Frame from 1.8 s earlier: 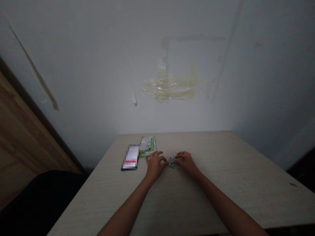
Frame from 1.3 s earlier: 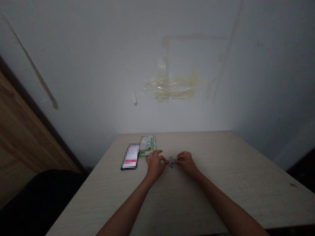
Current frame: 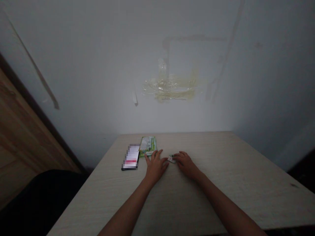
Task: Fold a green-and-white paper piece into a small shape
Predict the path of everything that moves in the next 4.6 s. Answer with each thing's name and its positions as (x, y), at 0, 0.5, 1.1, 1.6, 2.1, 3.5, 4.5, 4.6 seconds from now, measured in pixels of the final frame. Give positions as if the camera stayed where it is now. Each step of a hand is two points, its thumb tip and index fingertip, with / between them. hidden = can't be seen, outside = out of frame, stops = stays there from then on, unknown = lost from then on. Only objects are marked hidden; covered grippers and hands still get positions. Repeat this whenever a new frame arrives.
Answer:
right hand: (179, 161)/(172, 159) (179, 162)/(171, 158) (179, 164)/(172, 163) (176, 164)/(172, 164) (174, 163)/(173, 163) (174, 158)/(175, 158) stops

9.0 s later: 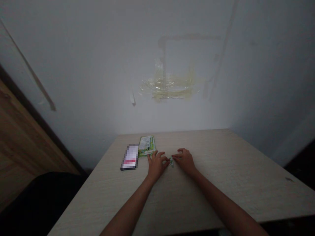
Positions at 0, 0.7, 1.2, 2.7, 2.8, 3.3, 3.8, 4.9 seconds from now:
right hand: (174, 157)/(173, 155) (173, 160)/(172, 157) (174, 159)/(173, 158) (173, 162)/(172, 162) stops

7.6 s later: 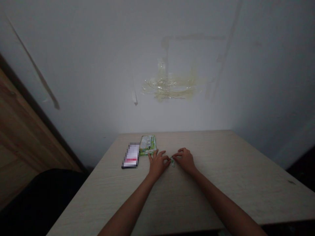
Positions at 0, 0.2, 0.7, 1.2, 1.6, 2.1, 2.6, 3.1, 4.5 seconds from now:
right hand: (175, 156)/(174, 156) (175, 156)/(174, 155) (175, 159)/(174, 158) (174, 163)/(174, 163) (174, 165)/(175, 164) (175, 165)/(175, 164) (174, 162)/(173, 160) (175, 159)/(176, 159) (175, 158)/(174, 160)

